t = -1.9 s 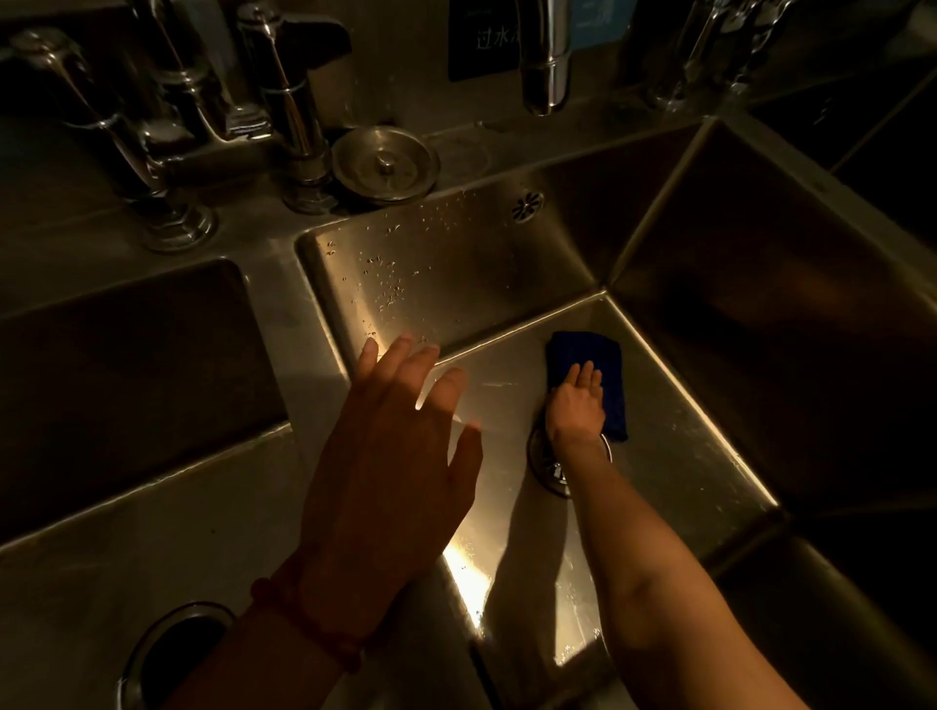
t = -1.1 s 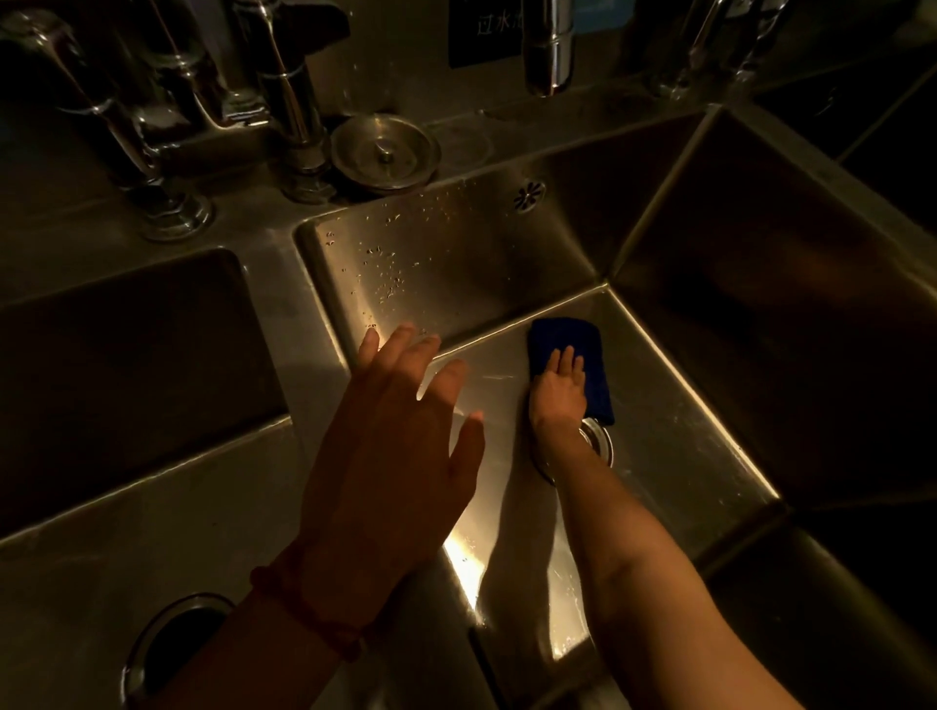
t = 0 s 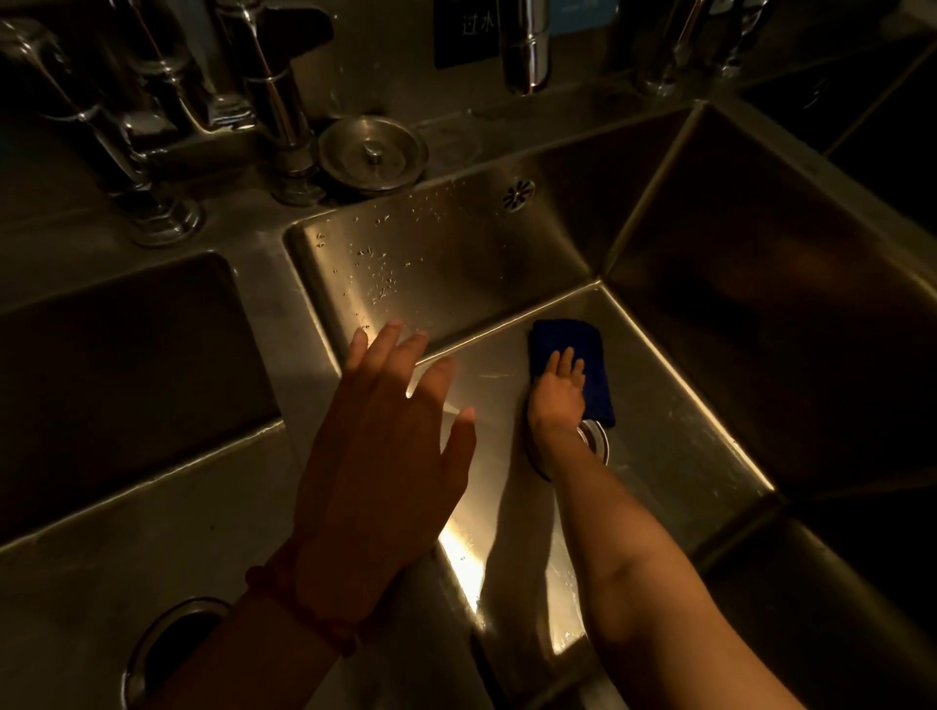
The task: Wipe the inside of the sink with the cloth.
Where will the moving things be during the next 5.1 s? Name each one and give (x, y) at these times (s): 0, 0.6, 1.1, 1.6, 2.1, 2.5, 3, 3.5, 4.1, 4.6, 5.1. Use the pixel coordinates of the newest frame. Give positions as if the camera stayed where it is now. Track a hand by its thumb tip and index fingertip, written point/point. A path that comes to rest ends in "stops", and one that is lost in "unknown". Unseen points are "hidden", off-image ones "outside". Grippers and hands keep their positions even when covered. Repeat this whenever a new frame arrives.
blue cloth: (571, 369) (586, 373) (588, 362) (598, 376) (605, 380) (612, 387) (615, 377) (620, 380) (624, 387) (639, 412) (635, 405)
left hand: (475, 410)/(442, 370) (469, 410)/(439, 369) (471, 409)/(441, 370) (469, 409)/(439, 371) (467, 406)/(437, 366) (466, 408)/(439, 365) (463, 406)/(437, 367) (464, 406)/(439, 370) (456, 421)/(435, 375) stops
right hand: (555, 383)/(565, 346) (563, 387)/(576, 352) (559, 385)/(579, 347) (591, 400)/(580, 360) (547, 381)/(581, 357) (569, 408)/(585, 376) (581, 408)/(591, 373) (587, 406)/(593, 369) (589, 407)/(596, 372) (602, 443)/(607, 405) (601, 436)/(605, 397)

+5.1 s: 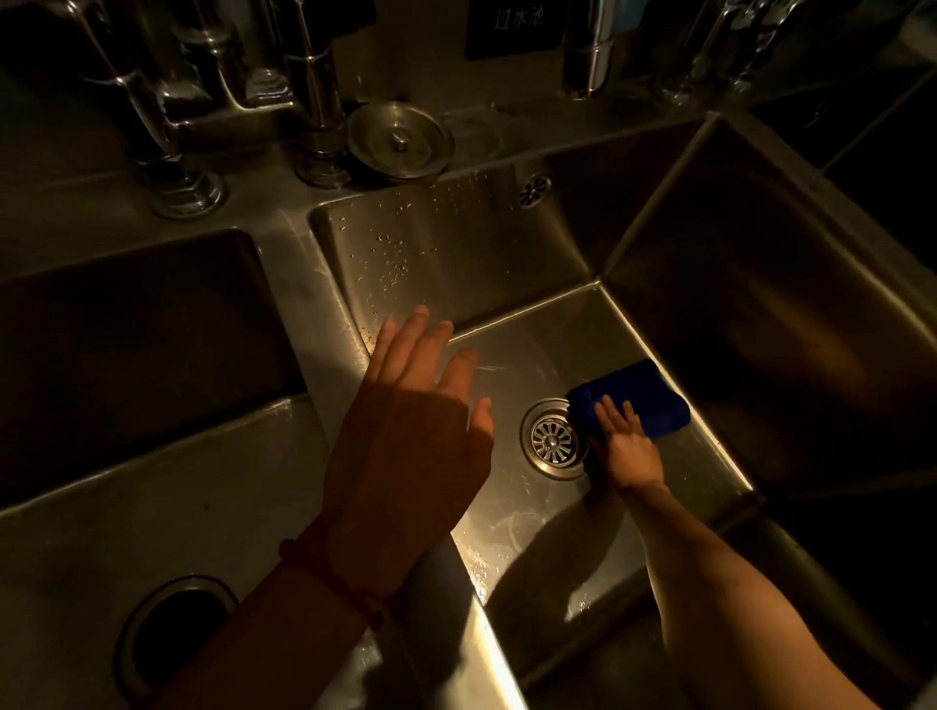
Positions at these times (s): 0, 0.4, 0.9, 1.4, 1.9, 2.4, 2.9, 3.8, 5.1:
blue cloth: (628, 404) (627, 394) (626, 393) (628, 409) (640, 423) (637, 441) (640, 438) (641, 451) (617, 491)
right hand: (594, 432)/(600, 395) (600, 415)/(600, 380) (594, 407)/(596, 374) (600, 425)/(601, 389) (606, 435)/(615, 402) (589, 456)/(608, 416) (615, 460)/(624, 415) (620, 468)/(633, 420) (588, 495)/(610, 458)

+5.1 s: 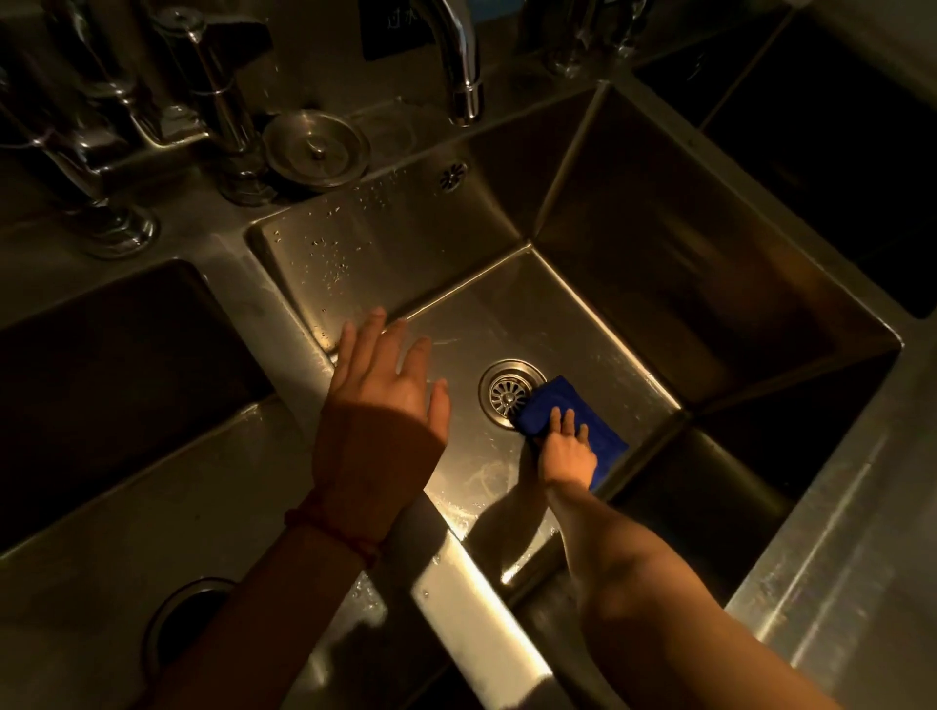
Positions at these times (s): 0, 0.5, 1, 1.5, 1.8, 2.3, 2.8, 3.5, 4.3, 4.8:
blue cloth: (570, 430) (561, 441) (557, 448) (553, 450) (554, 451) (548, 458) (529, 460) (518, 453) (514, 448) (508, 456)
left hand: (438, 385)/(416, 357) (446, 373)/(426, 326) (451, 366)/(432, 314) (449, 368)/(431, 317) (449, 367)/(429, 315) (448, 367)/(430, 316) (447, 370)/(429, 321) (445, 368)/(425, 317) (446, 366)/(424, 315) (442, 362)/(420, 311)
right hand: (546, 439)/(560, 403) (539, 451)/(550, 415) (533, 458)/(545, 421) (535, 464)/(542, 424) (534, 468)/(543, 428) (529, 472)/(531, 431) (518, 486)/(506, 440) (506, 473)/(493, 431) (498, 476)/(493, 427) (491, 493)/(485, 441)

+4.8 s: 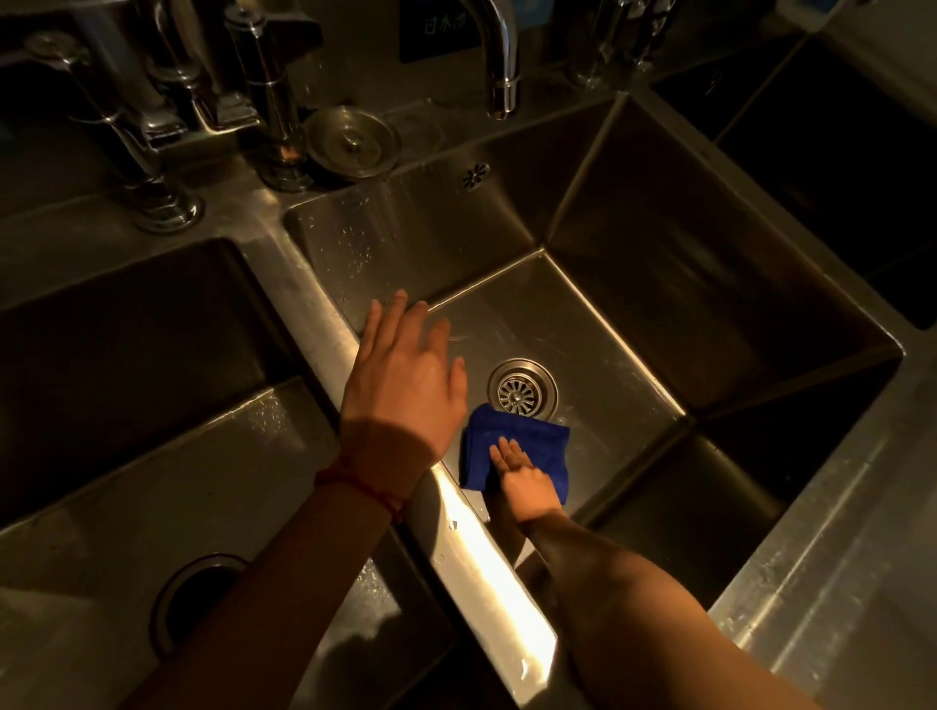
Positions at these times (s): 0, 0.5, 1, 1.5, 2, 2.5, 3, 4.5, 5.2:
blue cloth: (514, 452) (499, 441) (477, 428) (478, 400) (480, 360) (504, 340) (548, 344) (530, 444) (508, 437)
left hand: (462, 346)/(443, 298) (464, 343)/(443, 294) (464, 345)/(442, 296) (459, 346)/(440, 301) (447, 367)/(429, 338) (442, 368)/(428, 337) (447, 366)/(432, 336) (469, 344)/(450, 291) (465, 343)/(447, 291)
right hand: (495, 488)/(492, 437) (489, 463)/(466, 425) (463, 462)/(441, 424) (454, 428)/(445, 383) (465, 378)/(455, 339) (496, 358)/(485, 320) (540, 354)/(535, 319) (497, 458)/(513, 414) (485, 462)/(486, 422)

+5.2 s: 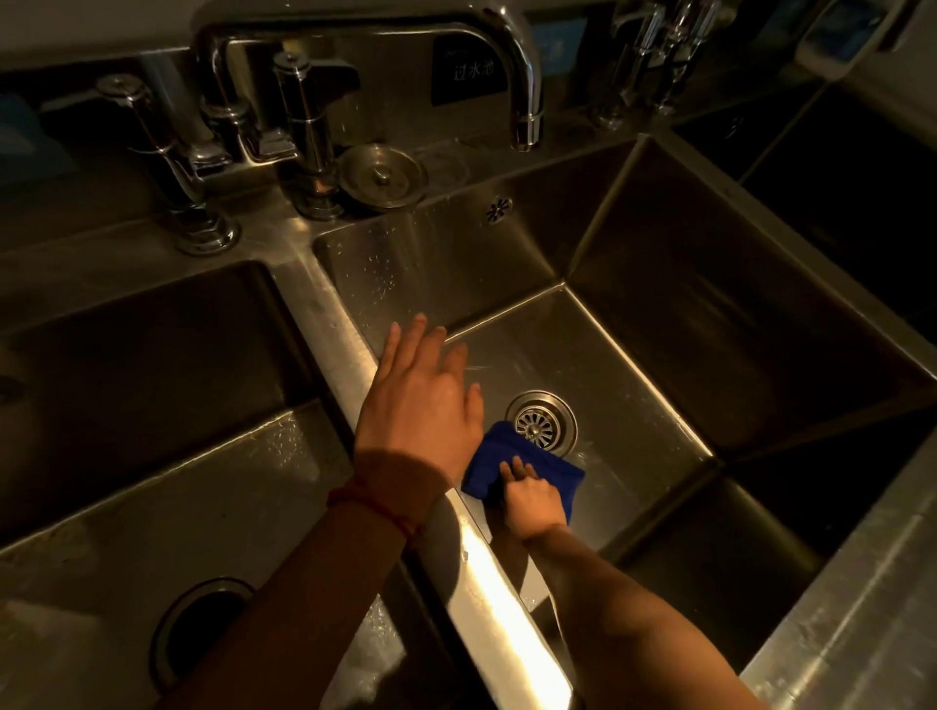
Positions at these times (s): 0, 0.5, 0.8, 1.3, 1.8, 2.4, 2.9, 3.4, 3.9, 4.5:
blue cloth: (524, 470) (591, 465) (607, 433) (573, 390) (523, 382) (505, 417) (508, 457) (518, 478) (514, 476) (494, 452)
right hand: (500, 496)/(502, 454) (571, 469)/(585, 439) (590, 432)/(604, 402) (552, 401)/(563, 364) (505, 392)/(503, 356) (481, 447)/(468, 408) (494, 490)/(480, 447) (504, 514)/(490, 467) (509, 501)/(507, 462) (507, 455)/(507, 425)

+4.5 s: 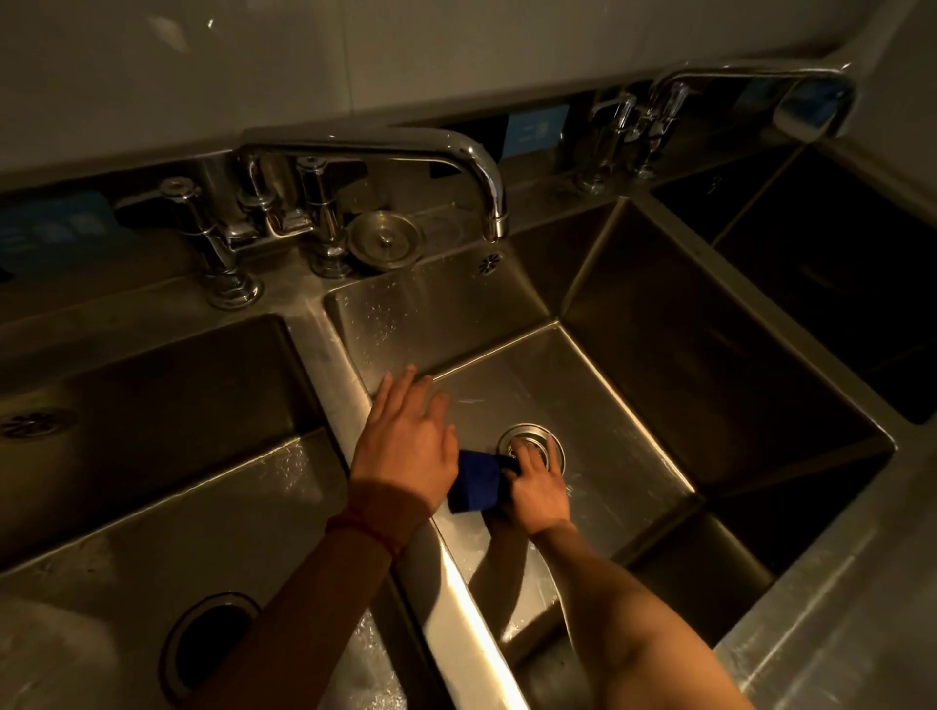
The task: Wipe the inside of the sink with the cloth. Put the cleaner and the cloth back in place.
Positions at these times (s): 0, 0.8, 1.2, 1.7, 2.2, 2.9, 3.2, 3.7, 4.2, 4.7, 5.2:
blue cloth: (482, 482) (522, 395) (564, 402) (594, 409) (648, 447) (898, 431) outside outside outside outside outside
left hand: (457, 411)/(450, 367) (453, 432)/(451, 379) (497, 447)/(529, 342) (537, 439)/(566, 373) (583, 474)/(613, 407) (810, 460)/(891, 374) outside outside outside outside outside
right hand: (493, 485)/(495, 457) (550, 440)/(553, 391) (591, 422)/(580, 372) (619, 432)/(611, 376) (635, 500)/(675, 388) (909, 462)/outside outside outside outside outside outside

